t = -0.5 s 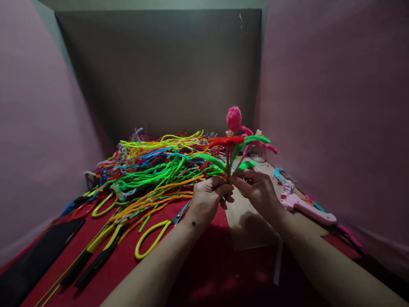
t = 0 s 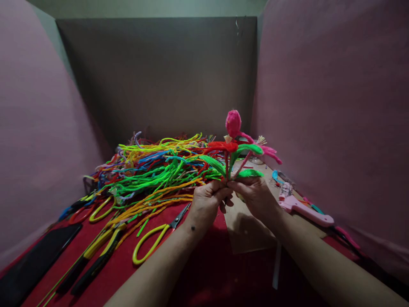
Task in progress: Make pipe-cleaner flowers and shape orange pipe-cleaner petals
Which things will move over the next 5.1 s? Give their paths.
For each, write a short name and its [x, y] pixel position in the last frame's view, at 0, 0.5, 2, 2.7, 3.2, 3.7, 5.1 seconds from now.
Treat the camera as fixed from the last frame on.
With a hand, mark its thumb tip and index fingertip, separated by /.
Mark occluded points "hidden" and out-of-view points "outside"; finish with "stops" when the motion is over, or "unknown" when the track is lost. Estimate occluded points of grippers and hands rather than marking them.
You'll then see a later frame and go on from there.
pink and red pipe-cleaner flower bouquet with green leaves: [233, 154] [234, 154] [234, 153] [236, 154] [242, 155] [246, 155] [257, 155]
right hand: [229, 183]/[229, 188] [232, 183]/[231, 189] [231, 182]/[231, 189] [230, 187]/[230, 196] [232, 183]/[235, 194] unknown

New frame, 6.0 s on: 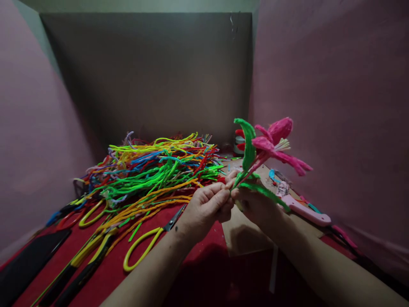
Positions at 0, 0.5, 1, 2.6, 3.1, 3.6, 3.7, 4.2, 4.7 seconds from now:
pink and red pipe-cleaner flower bouquet with green leaves: [257, 159] [254, 158] [251, 159] [241, 152] [238, 153] [238, 154] [238, 155] [242, 162] [246, 159]
left hand: [232, 190]/[229, 206] [227, 193]/[225, 186] [223, 196]/[233, 189] [225, 187]/[224, 192] [225, 187]/[225, 198] [225, 188]/[226, 198] [225, 189]/[227, 197] [224, 192]/[222, 202] [227, 188]/[224, 203]
right hand: [232, 190]/[230, 189] [232, 185]/[236, 195] [229, 184]/[240, 197] [227, 185]/[222, 190] [226, 185]/[229, 195] unknown

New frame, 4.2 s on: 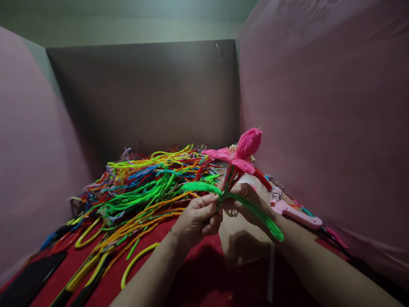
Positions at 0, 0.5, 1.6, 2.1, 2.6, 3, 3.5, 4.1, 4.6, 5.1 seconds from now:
pink and red pipe-cleaner flower bouquet with green leaves: [233, 172] [237, 170] [232, 167] [224, 167] [228, 165] [229, 164] [229, 165] [223, 168] [226, 167] [227, 167]
left hand: [218, 202]/[217, 212] [221, 198]/[219, 213] [218, 197]/[218, 211] [217, 206]/[221, 219] [222, 202]/[226, 215] [220, 201]/[221, 212] [221, 200]/[224, 214] [222, 200]/[221, 211] [221, 202]/[224, 218] [219, 199]/[216, 213]
right hand: [220, 206]/[223, 212] [221, 199]/[220, 201] [221, 199]/[220, 198] [222, 204]/[218, 204] unknown

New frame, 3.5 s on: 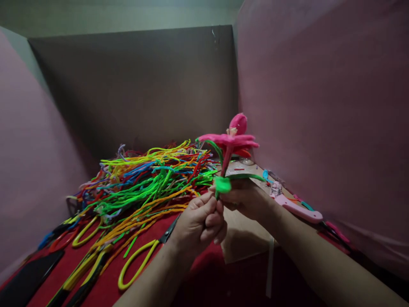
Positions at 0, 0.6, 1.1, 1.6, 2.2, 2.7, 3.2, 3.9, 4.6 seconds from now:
left hand: [217, 197]/[221, 211] [219, 196]/[218, 208] [217, 199]/[221, 215] [216, 195]/[213, 209] [219, 198]/[219, 209] [217, 208]/[219, 221] [219, 197]/[220, 211] stops
right hand: [221, 196]/[219, 197] [216, 191]/[227, 200] [218, 196]/[216, 198] [217, 198]/[213, 195] [216, 192]/[214, 195] [219, 203]/[215, 206] [216, 193]/[208, 194] stops

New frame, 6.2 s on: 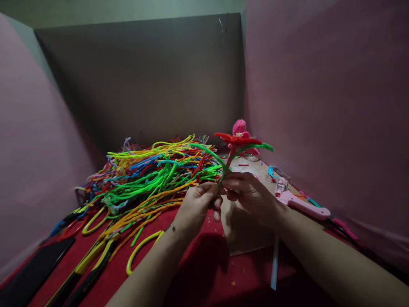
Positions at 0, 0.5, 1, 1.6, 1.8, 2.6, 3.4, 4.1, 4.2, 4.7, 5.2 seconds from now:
pink and red pipe-cleaner flower bouquet with green leaves: [232, 153] [232, 152] [231, 150] [232, 149] [236, 150] [231, 148] [204, 163] [194, 166] [195, 167] [204, 158] [197, 160]
left hand: [223, 189]/[223, 199] [221, 187]/[224, 198] [222, 187]/[225, 198] [223, 189]/[226, 201] [222, 188]/[226, 201] [218, 189]/[225, 201] [216, 185]/[213, 194] [214, 183]/[206, 200] [214, 183]/[205, 201] [215, 183]/[213, 184] [213, 181]/[211, 190]
right hand: [223, 184]/[221, 189] [221, 184]/[217, 190] [221, 183]/[216, 188] [220, 182]/[216, 190] [221, 182]/[216, 193] [222, 187]/[215, 192] [211, 199]/[214, 210] [212, 194]/[215, 210] [213, 193]/[217, 210] [213, 194]/[207, 201] [216, 189]/[220, 207]

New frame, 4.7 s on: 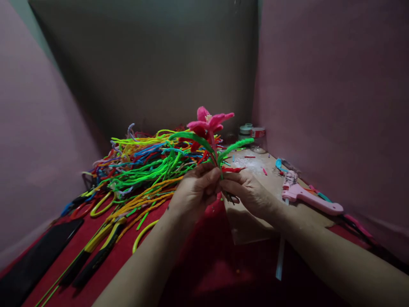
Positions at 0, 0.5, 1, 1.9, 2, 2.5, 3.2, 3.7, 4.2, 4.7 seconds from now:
pink and red pipe-cleaner flower bouquet with green leaves: [212, 145] [204, 147] [207, 140] [207, 142] [205, 144] [204, 145] [207, 149] [202, 147] [213, 151] [213, 167]
left hand: [223, 171]/[221, 173] [221, 170]/[218, 179] [223, 173]/[220, 175] [221, 173]/[223, 176] [226, 175]/[222, 176] [223, 176]/[219, 175] [217, 173]/[221, 174] [219, 172]/[221, 175] [216, 175]/[228, 176] [226, 184]/[217, 195]
right hand: [221, 183]/[213, 190] [223, 178]/[228, 196] [221, 183]/[222, 193] [221, 187]/[218, 195] [220, 186]/[217, 194] [220, 185]/[217, 199] [221, 193]/[217, 204] [217, 187]/[216, 203] [222, 197]/[223, 209] [220, 196]/[223, 206]

